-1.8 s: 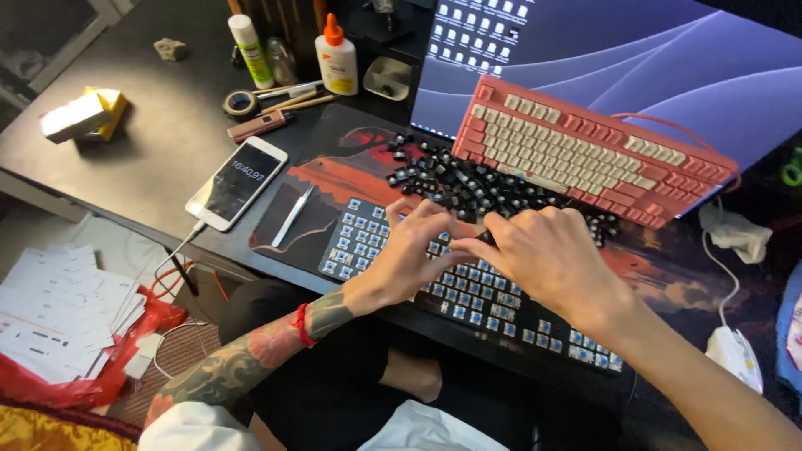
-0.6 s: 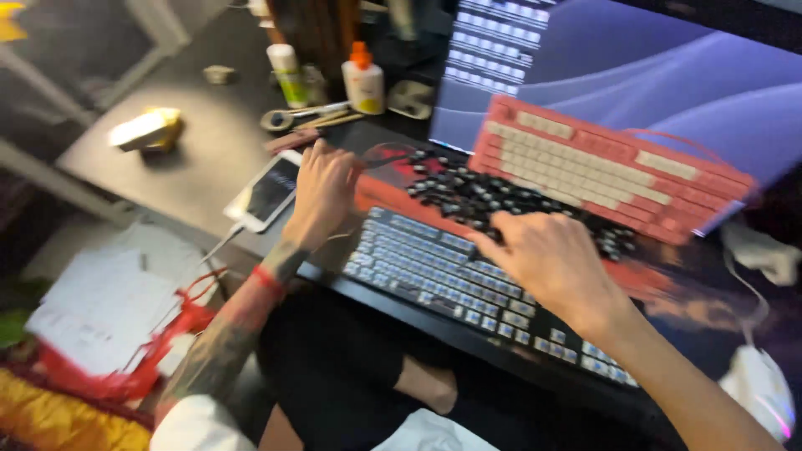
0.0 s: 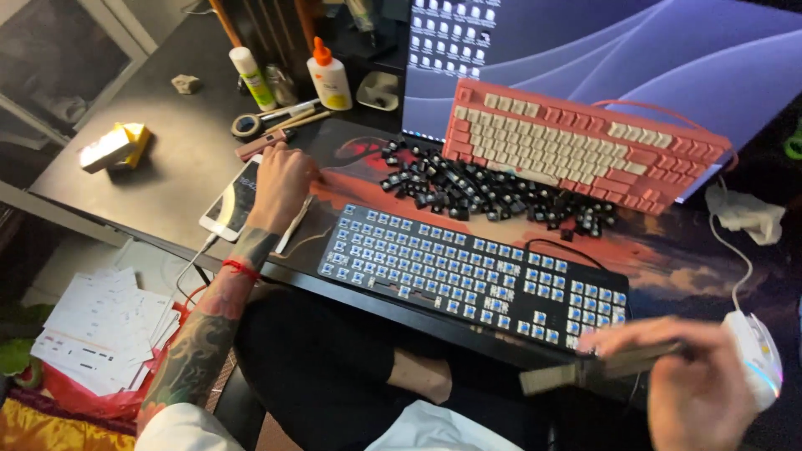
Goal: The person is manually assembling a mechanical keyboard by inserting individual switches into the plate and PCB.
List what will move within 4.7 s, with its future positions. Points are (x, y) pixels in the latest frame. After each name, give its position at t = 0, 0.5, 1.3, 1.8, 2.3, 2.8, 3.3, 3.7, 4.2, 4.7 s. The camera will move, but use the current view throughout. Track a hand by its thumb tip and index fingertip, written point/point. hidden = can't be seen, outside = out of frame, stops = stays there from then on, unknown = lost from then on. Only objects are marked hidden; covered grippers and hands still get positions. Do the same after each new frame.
black-handled screwdriver: (614, 363) (513, 442) (513, 425) (593, 430) (702, 447) (580, 361) (553, 357) (554, 354) (556, 351) (550, 361)
left hand: (311, 178)/(317, 179) (421, 321)/(426, 323) (472, 386)/(467, 398) (511, 416)/(515, 432) (540, 449)/outside (516, 342)/(521, 321) (513, 337)/(520, 322) (509, 336)/(516, 321) stops
right hand: (660, 360)/(640, 336) (485, 403)/(481, 401) (488, 392)/(490, 380) (578, 392)/(568, 384) (674, 382)/(683, 386) (554, 350)/(559, 348) (534, 358)/(550, 351) (538, 348)/(550, 349) (541, 345)/(551, 345) (539, 360)/(547, 349)

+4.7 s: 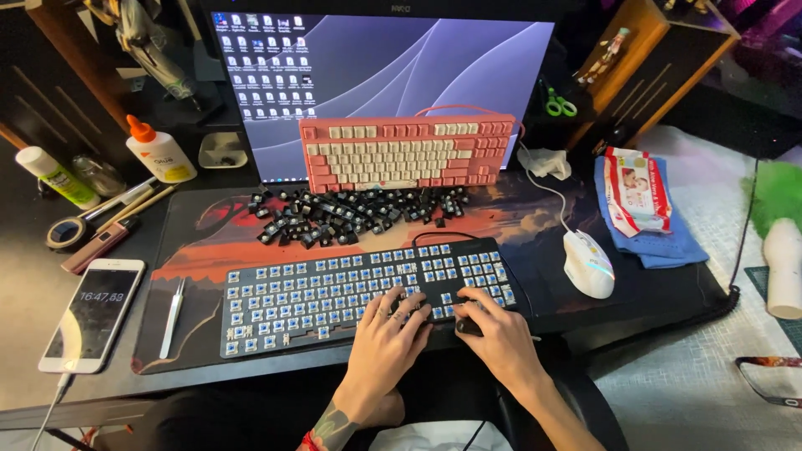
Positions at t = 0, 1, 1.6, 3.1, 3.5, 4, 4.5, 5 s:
black-handled screwdriver: (467, 326) (507, 306) (503, 286) (484, 297) (480, 298) (477, 291) stops
left hand: (428, 324)/(426, 310) (430, 322)/(429, 308) (433, 318)/(432, 306) (480, 308)/(471, 298) (486, 307)/(470, 292) (484, 305)/(481, 284) (474, 299)/(479, 284) (474, 293)/(483, 282)
right hand: (459, 330)/(461, 317) (508, 304)/(496, 298) (505, 279)/(492, 284) (491, 309)/(476, 273) (485, 311)/(482, 289) (488, 301)/(475, 285) (481, 311)/(462, 283) (479, 307)/(470, 285)

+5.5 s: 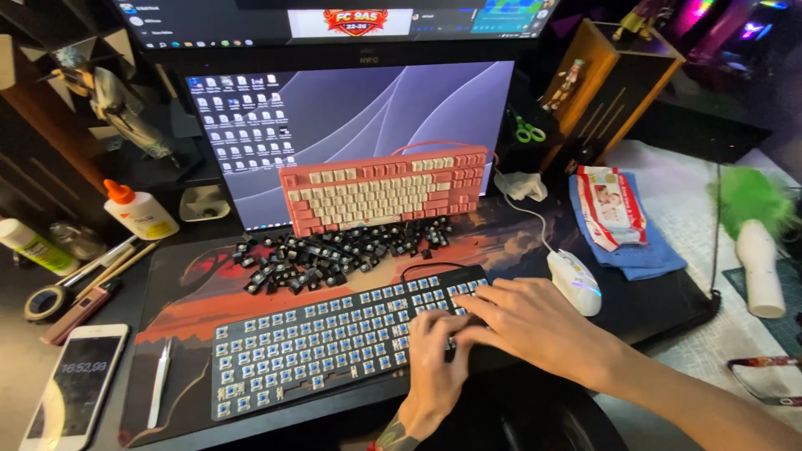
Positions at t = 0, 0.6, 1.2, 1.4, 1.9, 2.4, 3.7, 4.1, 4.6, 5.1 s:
left hand: (470, 331)/(468, 320) (474, 330)/(466, 323) (472, 333)/(468, 320) (461, 338)/(475, 323) (467, 333)/(462, 329) (474, 337)/(464, 322) (472, 335)/(471, 318) (486, 350)/(469, 317) (483, 351)/(467, 308) (467, 340)/(474, 313)
right hand: (461, 339)/(472, 315) (462, 339)/(478, 320) (462, 342)/(479, 314) (473, 350)/(455, 325) (467, 344)/(475, 319) (456, 339)/(484, 321) (471, 336)/(492, 307) (472, 341)/(493, 317) (472, 344)/(485, 324) (479, 334)/(481, 315)

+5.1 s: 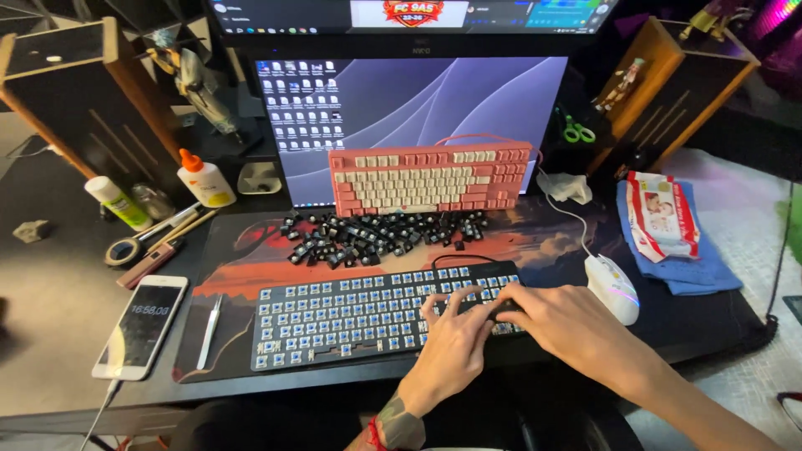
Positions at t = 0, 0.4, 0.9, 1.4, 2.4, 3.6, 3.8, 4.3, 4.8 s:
black-handled screwdriver: (504, 307) (516, 295) (532, 250) stops
black spacebar keycap: (356, 232) (356, 232) (356, 232) (356, 230) (337, 260) (354, 340) (358, 341) (365, 337) (367, 335)
left hand: (491, 325)/(500, 301) (449, 367)/(434, 273) (378, 366)/(374, 264) (397, 357)/(380, 262) (328, 268)/(328, 254) (347, 349)/(334, 340) (348, 347)/(336, 339) (357, 348)/(344, 332) (357, 346)/(343, 331)
right hand: (503, 321)/(507, 304) (522, 295)/(536, 297) (534, 269)/(547, 261) (359, 237)/(358, 236) (363, 261)/(345, 243) (377, 340)/(382, 334) (378, 339)/(385, 335) (371, 233)/(366, 224) (378, 216)/(372, 218)

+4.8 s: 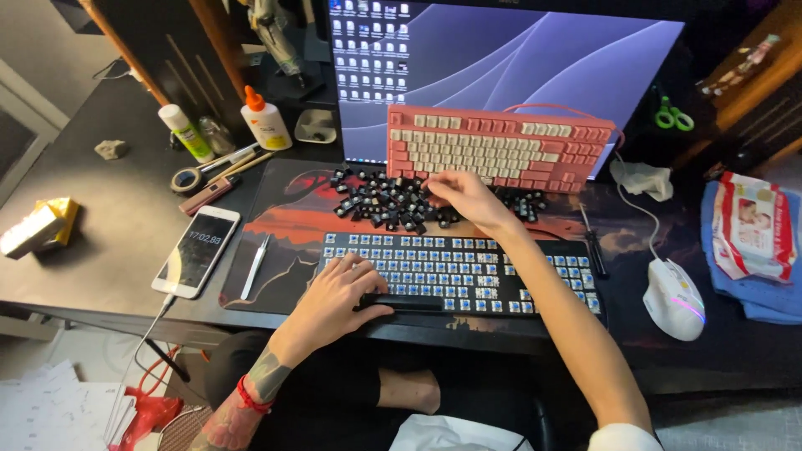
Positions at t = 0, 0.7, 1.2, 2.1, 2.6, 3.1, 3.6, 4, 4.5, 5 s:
small black keycap: (427, 187) (426, 230) (418, 238) (504, 286) (491, 291) (463, 290) (459, 297) (452, 295) (447, 289) (453, 294)
left hand: (391, 311)/(380, 294) (422, 240)/(426, 221) (412, 244)/(412, 234) (408, 324)/(421, 235) (417, 321)/(421, 240) (455, 290)/(466, 280) (454, 293)/(466, 280) (451, 289)/(463, 280) (445, 301)/(441, 281) (451, 307)/(448, 282)
right hand: (430, 183)/(423, 185) (438, 237)/(430, 222) (423, 253)/(417, 229) (505, 294)/(504, 279) (490, 299)/(494, 286) (458, 298)/(471, 287) (443, 302)/(466, 286) (436, 299)/(460, 284) (450, 294)/(455, 279) (457, 300)/(460, 283)

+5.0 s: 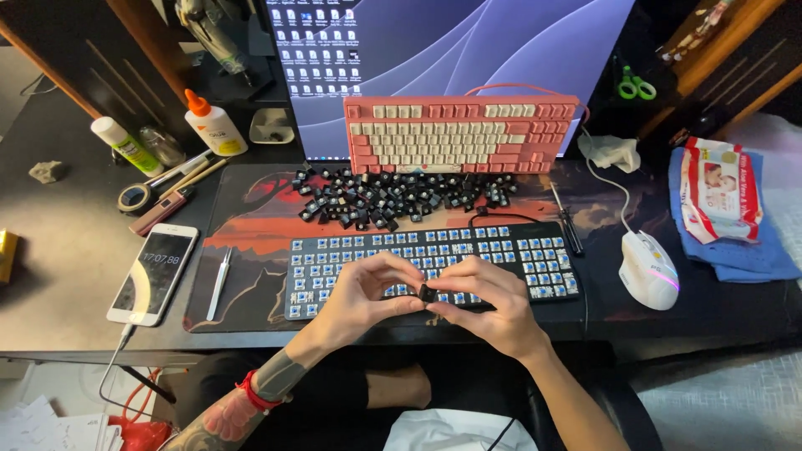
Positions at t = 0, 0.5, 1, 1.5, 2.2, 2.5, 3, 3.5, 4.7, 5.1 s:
small black keycap: (427, 293) (444, 301) (495, 271) (503, 267) (539, 254) (536, 255) (537, 253) (538, 252) hidden hidden
wide black keycap: hidden hidden hidden hidden hidden hidden hidden (499, 188) (492, 226) (481, 262)
left hand: (426, 307)/(421, 282) (436, 309)/(438, 291) (427, 299)/(432, 278) (416, 293)/(422, 274) (391, 265)/(394, 251) (334, 214)/(337, 208) (329, 219)/(336, 196) (320, 212)/(323, 202) stops
right hand: (430, 301)/(431, 283) (450, 310)/(448, 293) (497, 282)/(506, 251) (505, 278)/(505, 260) (549, 257)/(544, 254) (544, 268)/(538, 255) (474, 230)/(469, 221) (502, 201)/(503, 184) (501, 239)/(488, 205) (487, 270)/(472, 249)

